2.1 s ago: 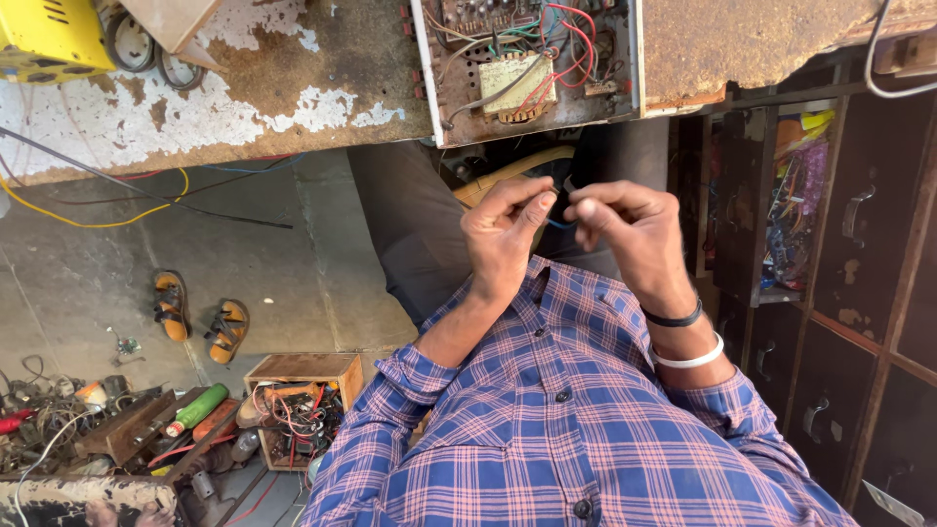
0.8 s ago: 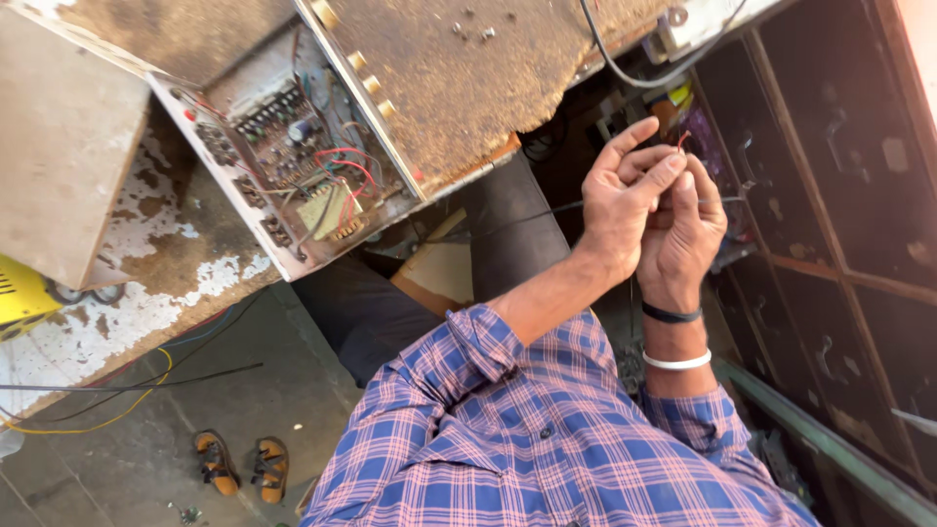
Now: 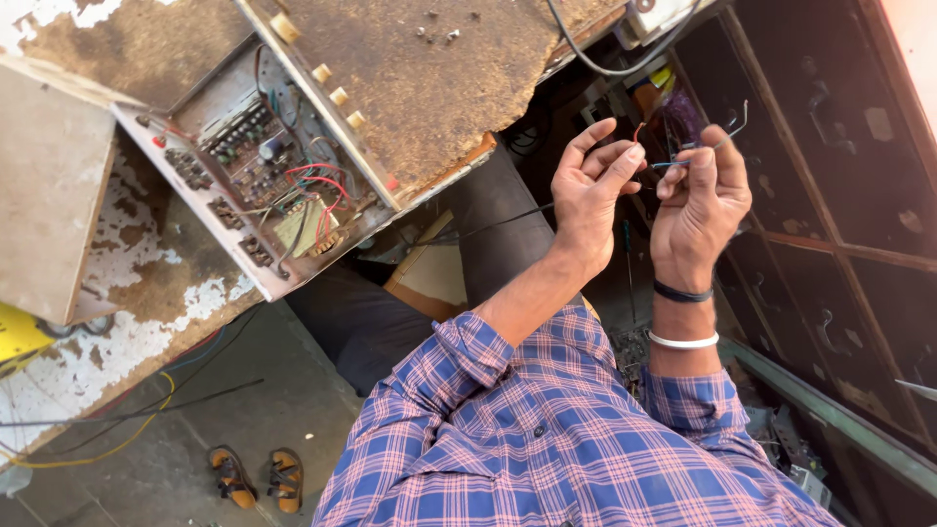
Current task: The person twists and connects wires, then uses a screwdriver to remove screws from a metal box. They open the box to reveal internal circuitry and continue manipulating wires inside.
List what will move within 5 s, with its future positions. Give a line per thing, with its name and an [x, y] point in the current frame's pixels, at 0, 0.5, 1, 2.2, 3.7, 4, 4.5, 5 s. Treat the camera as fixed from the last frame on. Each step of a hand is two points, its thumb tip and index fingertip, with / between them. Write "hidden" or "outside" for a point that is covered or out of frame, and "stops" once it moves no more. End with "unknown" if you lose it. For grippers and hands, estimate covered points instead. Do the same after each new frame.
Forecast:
black cable with red and blue wire ends: [666, 162] [648, 152] [680, 161] [710, 173] [695, 92] [682, 35] [681, 56] [670, 53]
wooden tool drawer: [583, 40] [583, 40] [581, 49] [593, 116] [580, 113] [565, 70] stops
red-handled screwdriver: hidden hidden hidden [564, 147] [500, 220] [477, 275] [452, 271] [457, 274]
left hand: [633, 155]/[613, 126] [636, 160]/[608, 124] [555, 97]/[551, 92] [618, 205]/[625, 216] [482, 259]/[457, 234] [445, 310]/[430, 284] [426, 307]/[411, 280] [433, 306]/[419, 283]
right hand: [702, 154]/[702, 137] [654, 153]/[650, 145] [710, 148]/[697, 150] [732, 163]/[723, 161] [691, 97]/[693, 89] [674, 39]/[676, 34] [682, 60]/[683, 64] [671, 53]/[675, 56]

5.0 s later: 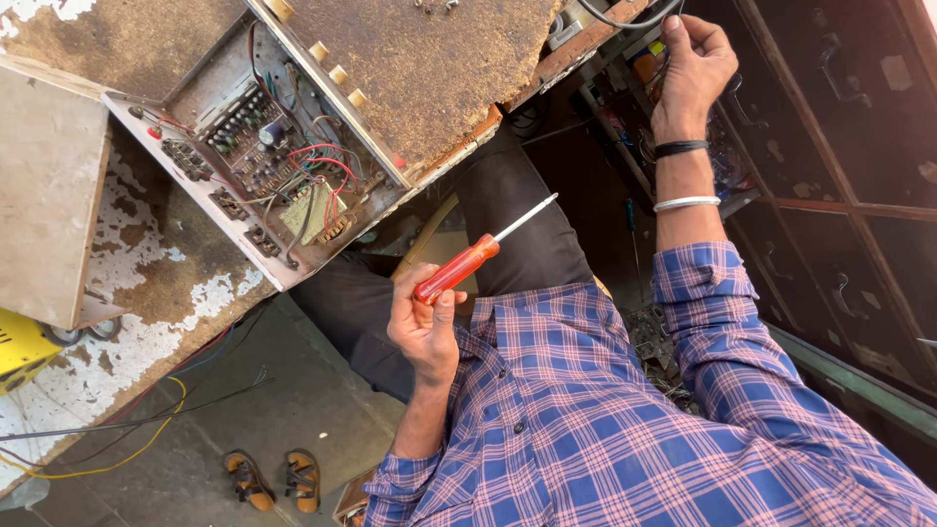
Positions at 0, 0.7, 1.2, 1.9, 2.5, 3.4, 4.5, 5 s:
black cable with red and blue wire ends: [674, 15] [659, 16] [657, 16] [661, 33] [658, 34] [648, 42] hidden hidden
right hand: [675, 15]/[678, 18] [658, 5]/[666, 2] outside [680, 7]/[677, 11] [683, 5]/outside [662, 18]/[673, 5] [660, 33]/[667, 66] [657, 33]/[658, 58]

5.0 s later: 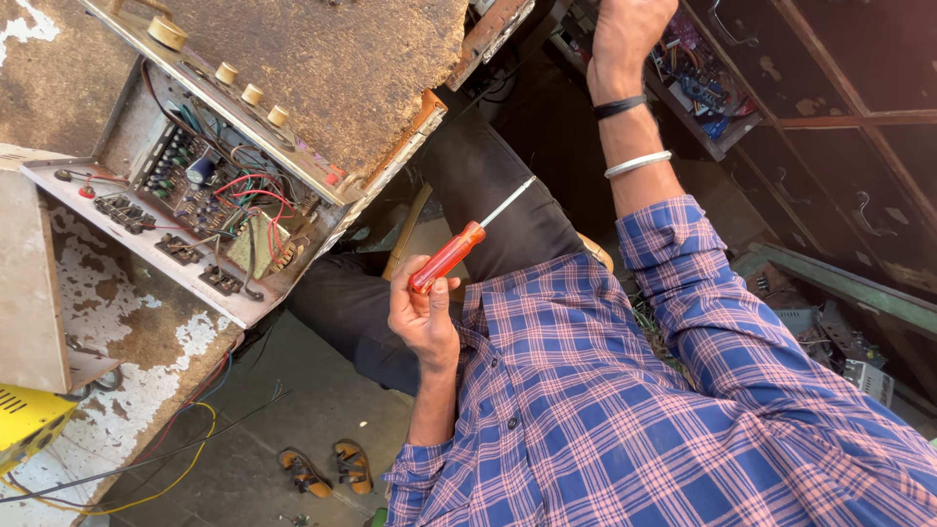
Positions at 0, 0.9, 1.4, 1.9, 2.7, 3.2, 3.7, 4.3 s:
red-handled screwdriver: [460, 246] [459, 247] [463, 243] [479, 258] [448, 212] [449, 217] [444, 219] [445, 212]
left hand: [442, 279]/[424, 257] [442, 280]/[425, 256] [446, 276]/[428, 254] [441, 272]/[446, 249] [499, 189]/[502, 178] [501, 213]/[487, 205] [459, 190]/[472, 183] [481, 183]/[480, 176]

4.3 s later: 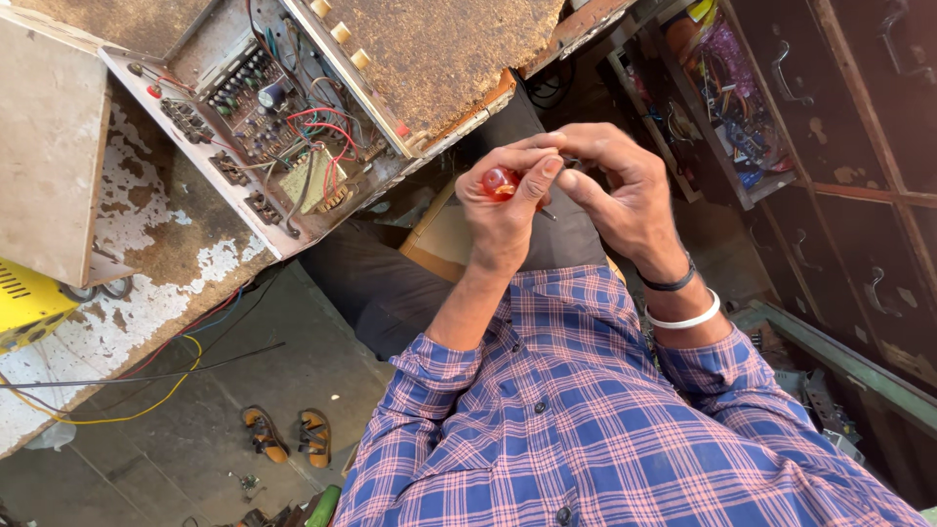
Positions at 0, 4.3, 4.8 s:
red-handled screwdriver: [505, 186] [477, 249] [469, 264]
left hand: [549, 165]/[549, 158] [469, 213]/[473, 205] [458, 232]/[466, 239]

